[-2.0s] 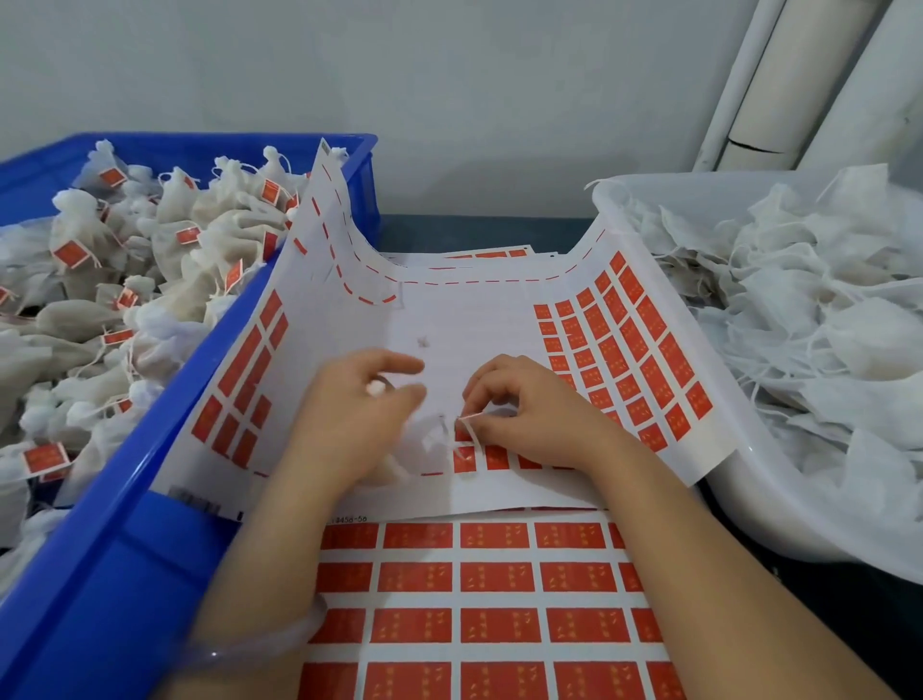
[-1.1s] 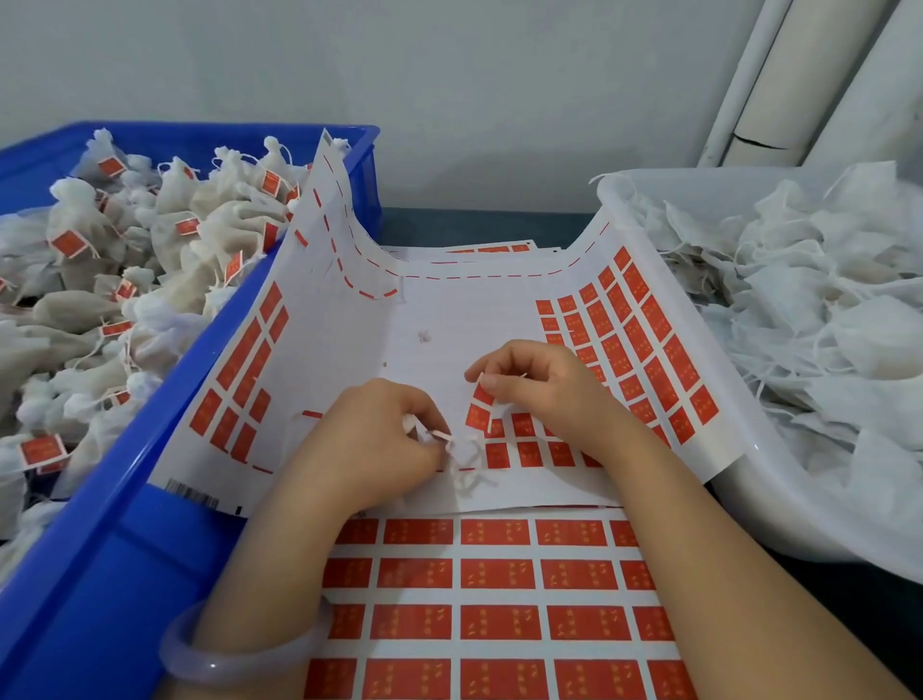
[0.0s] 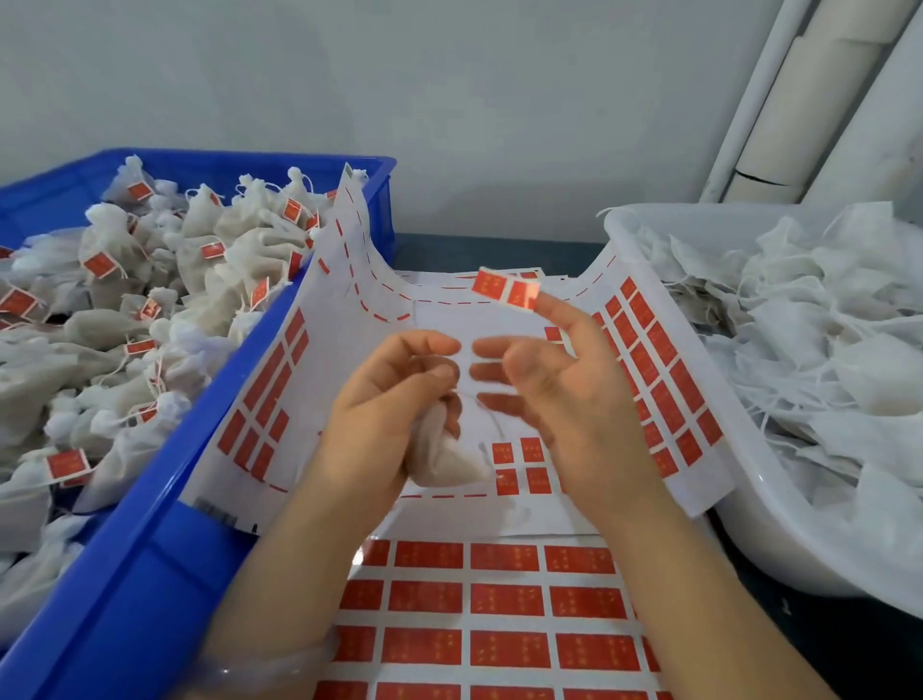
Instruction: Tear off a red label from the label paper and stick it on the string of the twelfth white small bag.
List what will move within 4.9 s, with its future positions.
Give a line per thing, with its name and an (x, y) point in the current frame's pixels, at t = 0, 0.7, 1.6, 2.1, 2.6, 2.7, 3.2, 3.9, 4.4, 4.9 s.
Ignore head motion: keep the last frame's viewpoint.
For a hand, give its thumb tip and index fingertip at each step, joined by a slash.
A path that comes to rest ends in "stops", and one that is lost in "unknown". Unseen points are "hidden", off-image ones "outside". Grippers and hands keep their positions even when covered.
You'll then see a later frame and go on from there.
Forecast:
red label: (506, 289) (503, 353) (520, 319) (462, 382) (553, 333) (544, 322) (499, 360) (539, 282) (499, 332) (549, 294)
small white drawstring bag: (438, 447) (390, 430) (405, 445) (404, 445) (403, 444) (404, 446) (406, 445) (421, 453) (445, 473) (491, 487)
left hand: (448, 374)/(469, 362) (389, 341)/(387, 332) (405, 356)/(403, 339) (401, 355)/(399, 338) (402, 354)/(397, 337) (399, 355)/(397, 338) (398, 352)/(393, 336) (426, 361)/(420, 342) (462, 375)/(462, 356) (509, 425)/(505, 415)
right hand: (506, 349)/(518, 283) (478, 389)/(508, 342) (507, 371)/(526, 325) (466, 434)/(456, 365) (533, 372)/(560, 330) (522, 379)/(543, 331) (489, 420)/(496, 355) (507, 360)/(532, 285) (465, 419)/(507, 335) (501, 390)/(538, 317)

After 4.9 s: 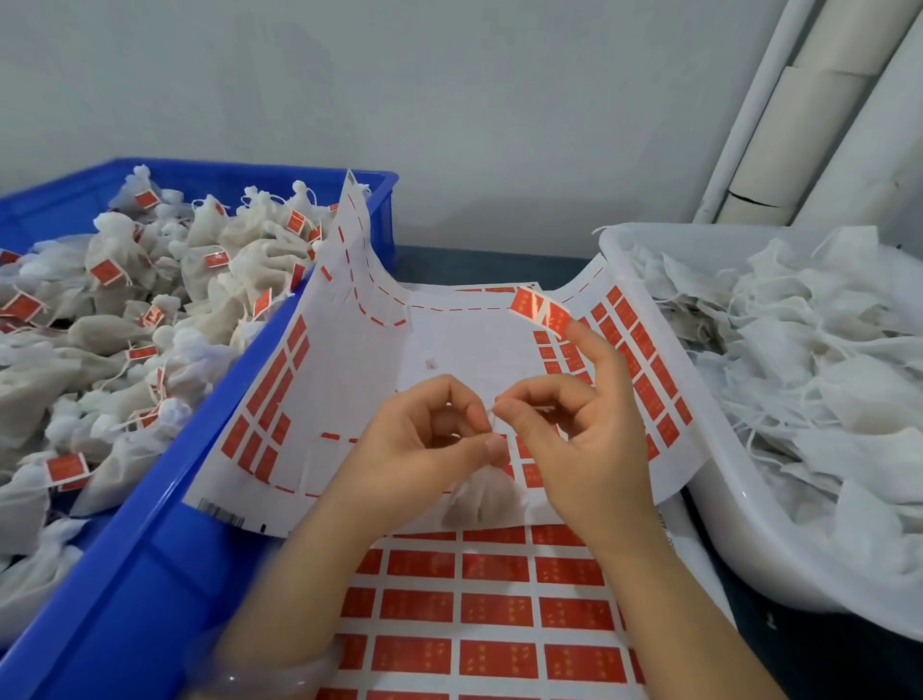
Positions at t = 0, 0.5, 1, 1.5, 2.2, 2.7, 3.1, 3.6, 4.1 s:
red label: (542, 310) (520, 350) (483, 357) (516, 391) (489, 414) (495, 412) (500, 402) (489, 402) (491, 408)
small white drawstring bag: (483, 498) (489, 457) (483, 469) (470, 487) stops
left hand: (502, 436)/(498, 427) (487, 408)/(501, 384) (447, 378)/(464, 359) (503, 434)/(501, 367) (505, 440)/(509, 357) (505, 441)/(512, 354) (505, 416)/(477, 352) (483, 409)/(498, 406) (490, 414)/(511, 417)
right hand: (495, 402)/(531, 333) (508, 400)/(523, 330) (459, 436)/(492, 357) (529, 396)/(513, 382) (502, 414)/(479, 413) (500, 417)/(482, 414) (508, 410)/(499, 401) (509, 406)/(493, 395) (515, 404)/(477, 403)

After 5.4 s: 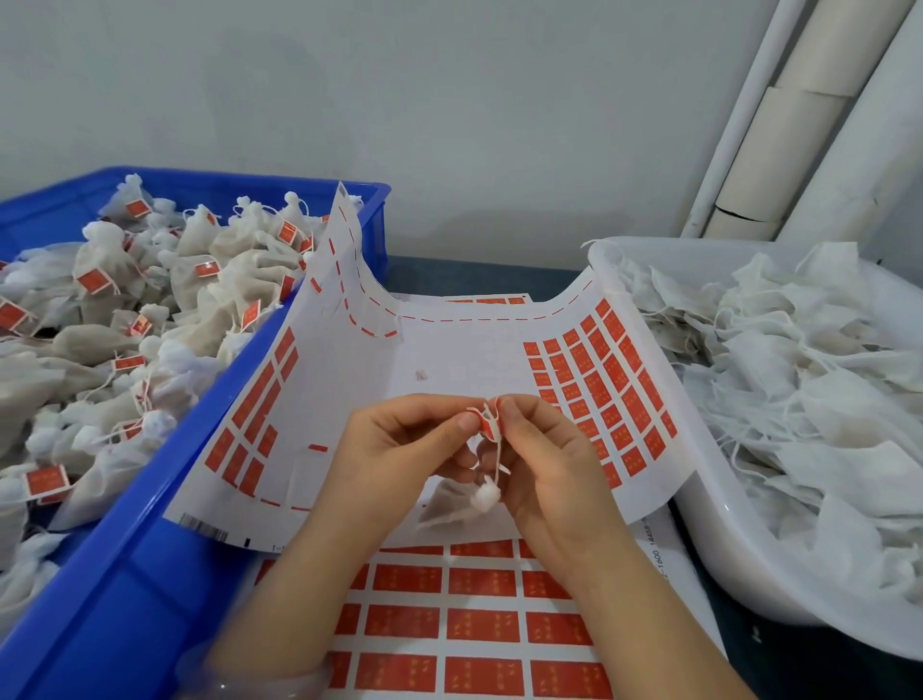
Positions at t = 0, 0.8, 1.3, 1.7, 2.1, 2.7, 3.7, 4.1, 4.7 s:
left hand: (471, 423)/(490, 404) (473, 423)/(488, 397) (474, 424)/(490, 403) (477, 426)/(488, 414) (467, 414)/(472, 404) (471, 413)/(471, 407) (474, 424)/(477, 420) stops
right hand: (501, 413)/(466, 411) (496, 419)/(464, 411) (489, 425)/(460, 416) (490, 428)/(465, 425) (496, 414)/(468, 408) (489, 418)/(479, 406) (475, 414)/(472, 414) (483, 411)/(482, 396) (477, 418)/(479, 412)

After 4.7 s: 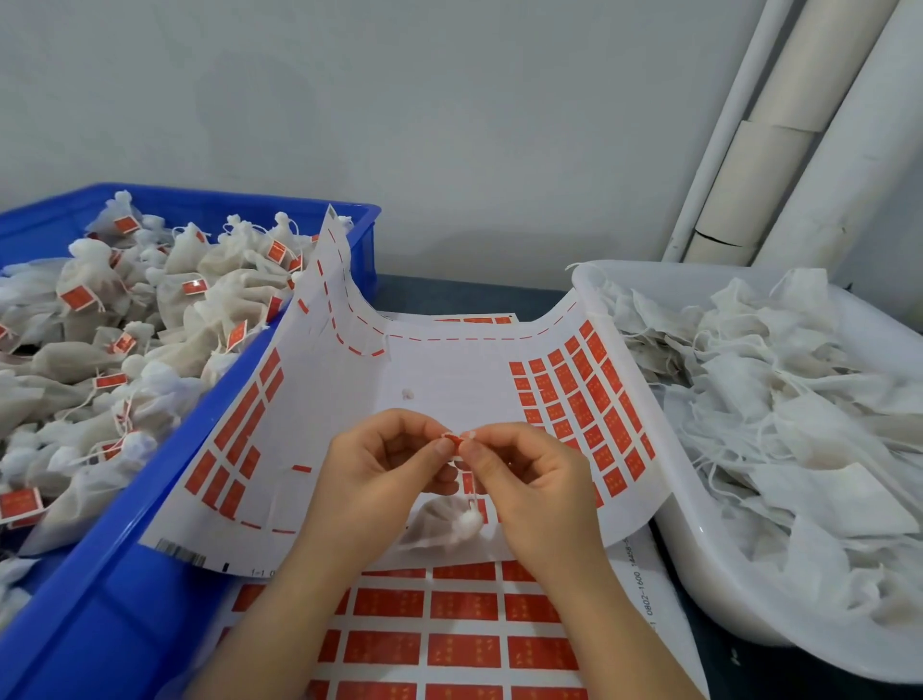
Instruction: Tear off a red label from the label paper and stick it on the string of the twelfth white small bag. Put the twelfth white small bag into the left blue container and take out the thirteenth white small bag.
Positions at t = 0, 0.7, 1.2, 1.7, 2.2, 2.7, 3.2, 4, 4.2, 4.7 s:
red label: (453, 442) (427, 421) (195, 187) hidden hidden hidden hidden hidden hidden hidden
small white drawstring bag: (441, 524) (441, 499) (203, 242) hidden hidden hidden hidden hidden hidden hidden
small white drawstring bag: hidden hidden hidden hidden hidden hidden (674, 354) (641, 272) (463, 427) (433, 458)
left hand: (447, 441)/(457, 436) (420, 423)/(433, 420) unknown
right hand: (459, 439)/(461, 434) (429, 475)/(443, 489) (220, 250)/(216, 249) (418, 265)/(412, 253) (637, 419)/(659, 398) (691, 421)/(687, 411) (678, 302)/(672, 307) (663, 200)/(622, 175) (472, 328)/(430, 288) (464, 431)/(462, 430)

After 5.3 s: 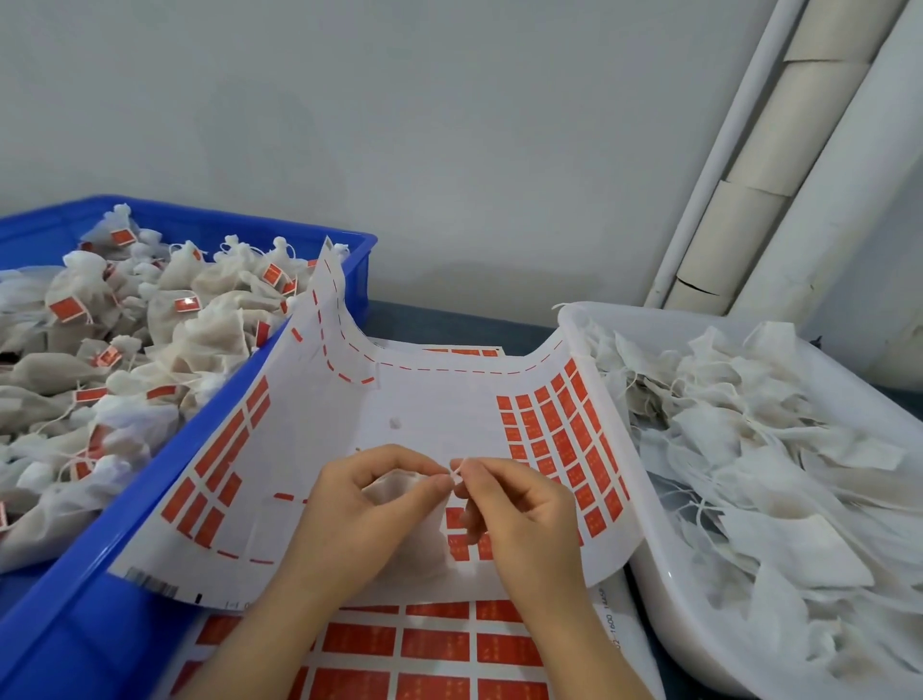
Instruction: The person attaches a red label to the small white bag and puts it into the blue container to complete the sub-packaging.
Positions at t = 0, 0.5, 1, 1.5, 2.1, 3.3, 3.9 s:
small white drawstring bag: (411, 527) (425, 546) (423, 556) (427, 561) (430, 524) (457, 556) (445, 537)
left hand: (458, 469)/(454, 477) (427, 490)/(435, 526) (445, 501)/(460, 538) (444, 501)/(449, 548) (466, 465)/(469, 480) (416, 517)/(432, 525) (441, 495)/(464, 491)
right hand: (464, 460)/(447, 468) (522, 437)/(500, 446) (513, 450)/(488, 455) (520, 445)/(504, 453) (472, 464)/(440, 506) (445, 488)/(428, 502) (438, 483)/(428, 484)

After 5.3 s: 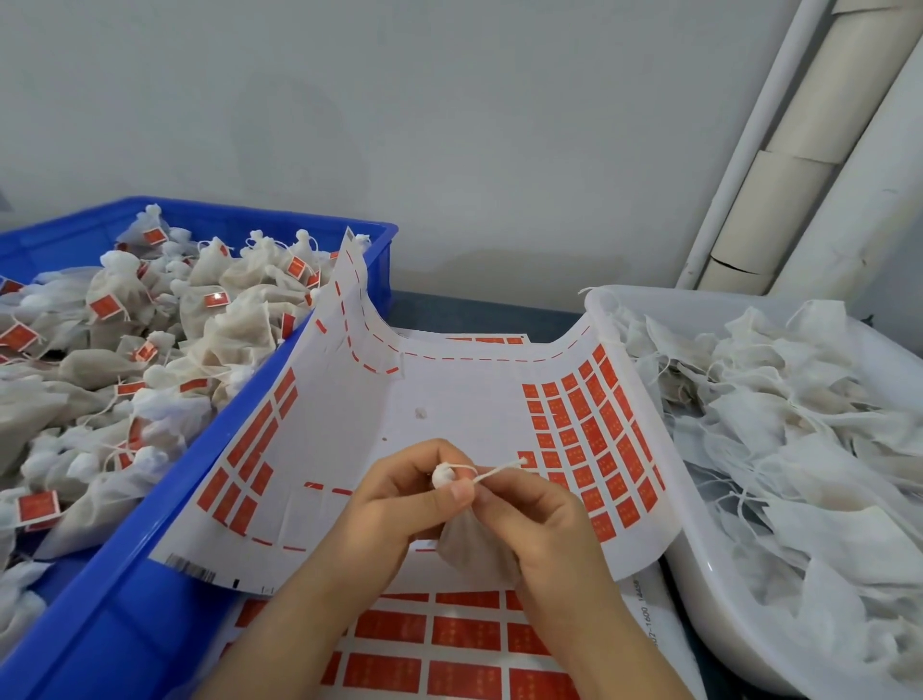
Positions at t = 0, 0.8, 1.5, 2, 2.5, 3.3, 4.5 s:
small white drawstring bag: (470, 537) (460, 541) (469, 529) (474, 532) (470, 540) (468, 537) (480, 574)
left hand: (474, 483)/(486, 497) (452, 457)/(476, 452) (468, 466)/(481, 454) (464, 463)/(492, 498) (462, 462)/(485, 489) (485, 504)/(476, 486) (470, 540)/(461, 535)
right hand: (472, 485)/(443, 478) (454, 479)/(458, 489) (472, 475)/(468, 480) (471, 475)/(473, 474) (469, 472)/(473, 474) (502, 478)/(492, 480) (468, 482)/(465, 492)

